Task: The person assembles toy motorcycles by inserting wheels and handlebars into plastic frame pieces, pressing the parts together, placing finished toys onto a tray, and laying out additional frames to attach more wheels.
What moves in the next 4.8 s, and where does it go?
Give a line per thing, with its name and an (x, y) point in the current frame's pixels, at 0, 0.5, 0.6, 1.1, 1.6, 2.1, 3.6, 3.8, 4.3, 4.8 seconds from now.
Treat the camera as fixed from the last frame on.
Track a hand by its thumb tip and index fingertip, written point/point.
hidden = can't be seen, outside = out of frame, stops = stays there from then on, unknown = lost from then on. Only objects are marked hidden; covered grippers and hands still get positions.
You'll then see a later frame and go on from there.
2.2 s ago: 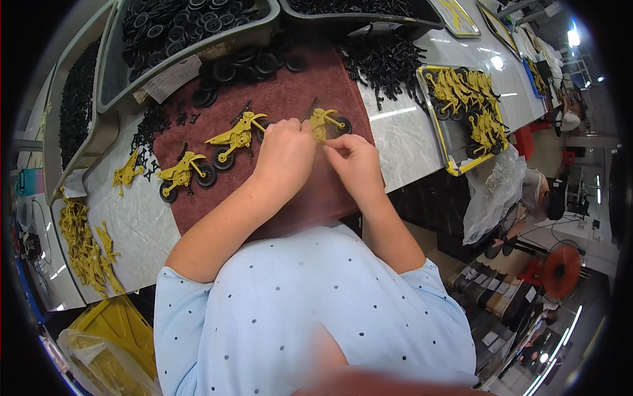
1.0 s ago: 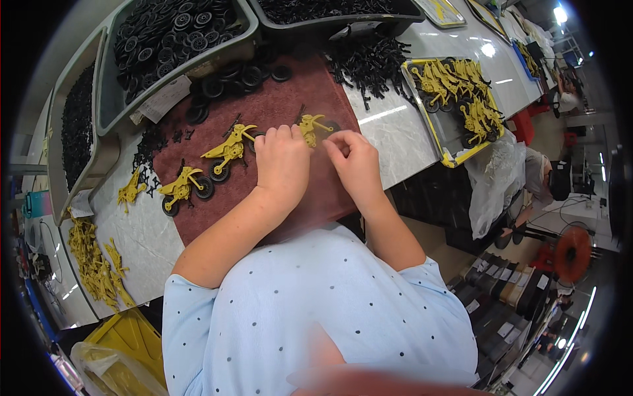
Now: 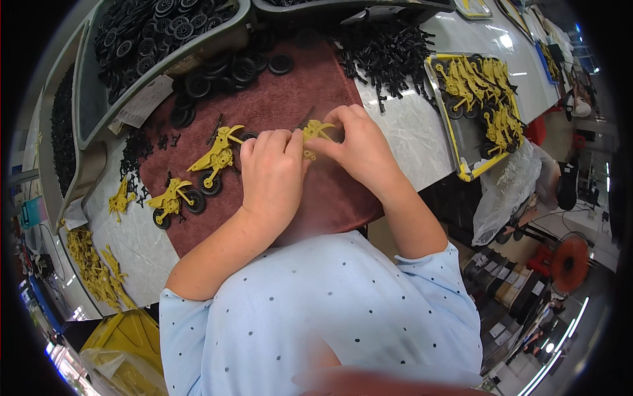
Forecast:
yellow toy motorcycle: (312, 137) (311, 139) (311, 139) (314, 135) (313, 133) (303, 140) (286, 219) (294, 187) (314, 177) (321, 192)
left hand: (301, 164)/(302, 133) (304, 166)/(299, 132) (305, 165)/(301, 138) (303, 158)/(306, 137) (302, 153)/(302, 136) (298, 160)/(291, 147) (306, 255)/(317, 197) (306, 214)/(301, 161) (298, 201)/(291, 182) (304, 213)/(293, 195)
right hand: (311, 145)/(328, 124) (313, 144)/(324, 123) (313, 147)/(322, 121) (313, 144)/(319, 123) (315, 138)/(325, 120) (308, 144)/(314, 113) (297, 228)/(300, 203) (303, 214)/(303, 183) (309, 212)/(320, 152) (310, 219)/(326, 172)

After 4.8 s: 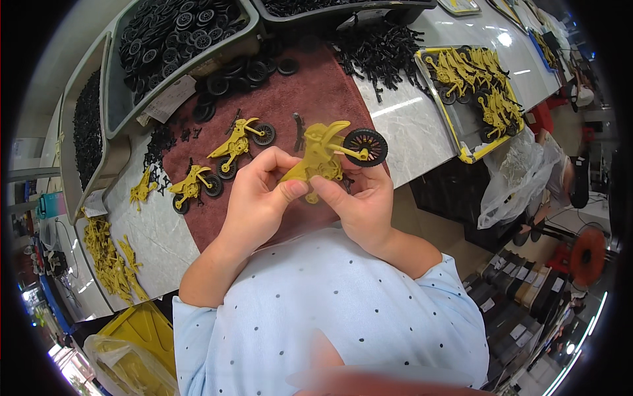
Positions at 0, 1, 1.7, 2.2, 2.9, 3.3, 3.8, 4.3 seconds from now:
yellow toy motorcycle: (322, 158) (297, 168) (499, 115) (490, 111) (504, 120) stops
yellow toy motorcycle: (236, 144) (236, 144) (241, 135) (237, 137) (342, 112) (484, 123) (491, 125) (527, 145)
yellow toy motorcycle: (193, 185) (193, 185) (193, 185) (193, 185) (193, 185) (195, 180) (200, 176) (340, 165)
left hand: (309, 182)/(300, 169) (297, 179)/(287, 155) (257, 161)/(249, 138) (249, 164)/(235, 137) (237, 175)/(220, 140) (198, 197)/(184, 164) (203, 186)/(186, 154) (323, 185)/(334, 151)
right hand: (315, 187)/(327, 144) (324, 174)/(327, 143) (499, 123)/(502, 128) (485, 121)/(498, 131) (369, 117)/(376, 98) (478, 127)/(490, 134) (479, 129)/(497, 134) (339, 173)/(346, 143)

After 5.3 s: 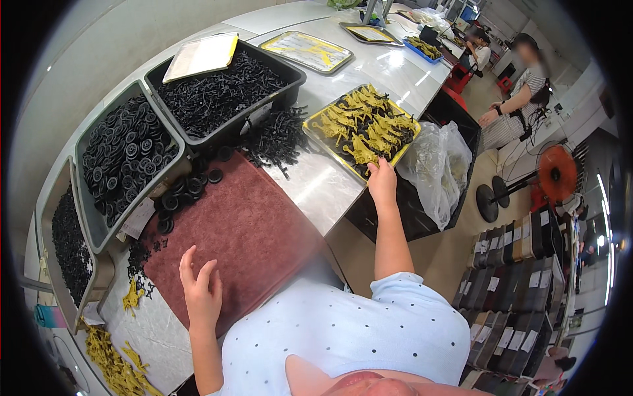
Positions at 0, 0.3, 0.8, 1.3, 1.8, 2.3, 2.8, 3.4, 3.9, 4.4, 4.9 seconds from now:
yellow-edged tray of toy motorcycles: (362, 130) (362, 129) (367, 126) (392, 99) (403, 79) stops
empty metal tray with yellow tape: (307, 51) (307, 51) (307, 51) (307, 51) (307, 51) (309, 54) (346, 89) (367, 167) (355, 160) (351, 165) (350, 161)
left hand: (212, 274)/(212, 264) (211, 274)/(211, 265) (219, 279)/(220, 270) (226, 272)/(230, 260) (225, 277)/(226, 263) (231, 275)/(230, 261) (229, 267)/(229, 257) (244, 275)/(244, 265) (229, 287)/(230, 278) (196, 314)/(192, 305) (148, 324)/(133, 311)
right hand: (367, 164)/(376, 159) (340, 171)/(343, 160) (346, 159)/(350, 155) (377, 118)/(380, 120) (387, 85)/(387, 83) (331, 82)/(334, 80) (351, 135)/(356, 131) (306, 179)/(321, 179) (303, 176)/(315, 175) (310, 176)/(313, 161) (236, 227)/(229, 219)

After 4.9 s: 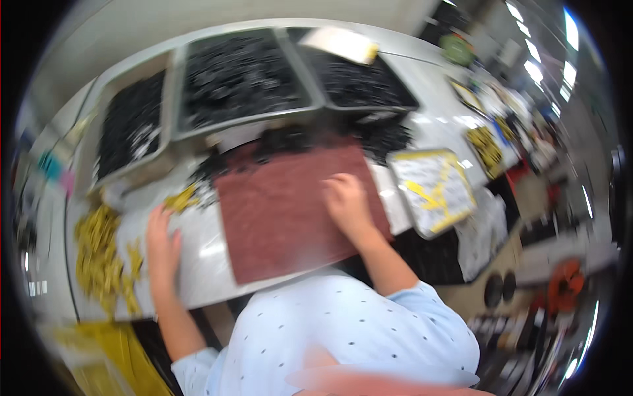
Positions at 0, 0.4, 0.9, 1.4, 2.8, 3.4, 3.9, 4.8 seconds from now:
yellow plastic frame piece: (181, 200) (187, 196) (162, 201) (257, 218) (157, 196) (157, 196) (162, 199) (173, 205)
yellow plastic frame piece: hidden hidden hidden hidden hidden (104, 207) (148, 188) (275, 214)
left hand: (175, 233)/(170, 212) (178, 212)/(177, 184) (163, 212)/(159, 194) (246, 211)/(264, 215) (112, 216)/(84, 206) (121, 204)/(117, 208) (144, 215)/(149, 207) (181, 207)/(163, 184)
right hand: (329, 192)/(327, 183) (331, 201)/(331, 193) (327, 201)/(326, 193) (323, 202)/(320, 195) (327, 206)/(322, 196) (327, 207)/(323, 196) (316, 204)/(312, 193) (299, 205)/(293, 197)

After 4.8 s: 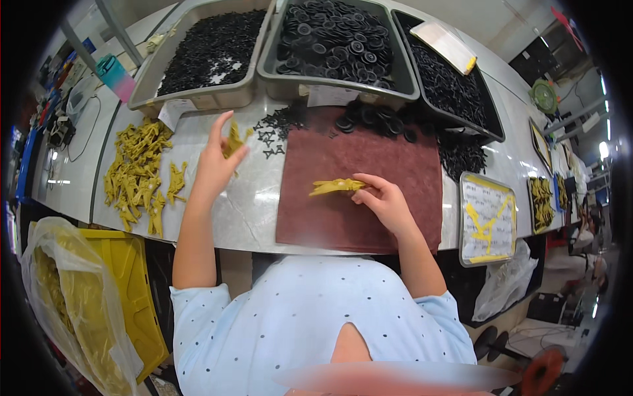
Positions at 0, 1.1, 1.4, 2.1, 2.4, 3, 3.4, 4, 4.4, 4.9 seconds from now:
yellow plastic frame piece: (233, 144) (313, 215) (311, 206) (308, 212) (299, 208) stops
yellow plastic frame piece: (336, 186) (315, 173) stops
yellow plastic frame piece: hidden hidden hidden hidden hidden (156, 201) (158, 189) (312, 159) (332, 164) (324, 162)
yellow plastic frame piece: hidden hidden hidden hidden hidden hidden (162, 191) (316, 169) (334, 177) (326, 173)
left hand: (243, 149)/(230, 120) (304, 205)/(298, 197) (303, 233)/(300, 230) (299, 236)/(298, 233) (246, 198)/(248, 195) (186, 197)/(167, 186) (188, 202)/(172, 192) (301, 177)/(322, 166) (319, 173)/(330, 161) (308, 179)/(315, 156)
right hand: (363, 186)/(359, 177) (342, 201)/(339, 193) (341, 200)/(339, 192) (352, 198)/(349, 190) (354, 195)/(352, 188) (353, 196)/(350, 190) (350, 198)/(347, 191) (315, 218)/(314, 179) (323, 210)/(330, 178) (323, 206)/(323, 178)

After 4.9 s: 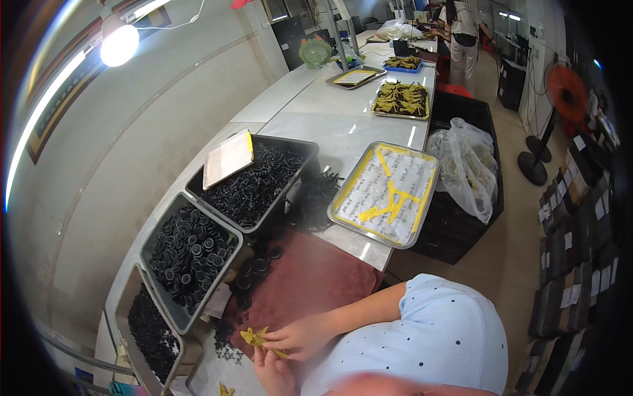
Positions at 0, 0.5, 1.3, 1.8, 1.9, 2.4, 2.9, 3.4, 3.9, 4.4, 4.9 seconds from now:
yellow plastic frame piece: (255, 339) (259, 338) (270, 324) (275, 335) (275, 335) (285, 301) (280, 305) stops
yellow plastic frame piece: (262, 343) (267, 343) (290, 324) (313, 286) (314, 285) (327, 294) (327, 319) (321, 322) stops
yellow plastic frame piece: outside outside outside outside outside outside outside outside (266, 341) (271, 326) (273, 329)
left hand: (267, 350)/(256, 335) (280, 350)/(260, 334) (289, 342)/(278, 324) (286, 346)/(262, 328) (285, 343)/(264, 332) (286, 303)/(284, 303) (231, 379)/(219, 372) outside (268, 327)/(277, 315) (266, 332)/(261, 318) (272, 336)/(265, 322)
right hand: (288, 354)/(264, 347) (297, 354)/(268, 350) (302, 322)/(281, 301) (316, 311)/(299, 307) (318, 309)/(302, 305) (338, 302)/(326, 305) (330, 301)/(313, 307) (320, 309)/(306, 316) (302, 347)/(272, 326) (309, 351)/(280, 335) (315, 353)/(281, 343)

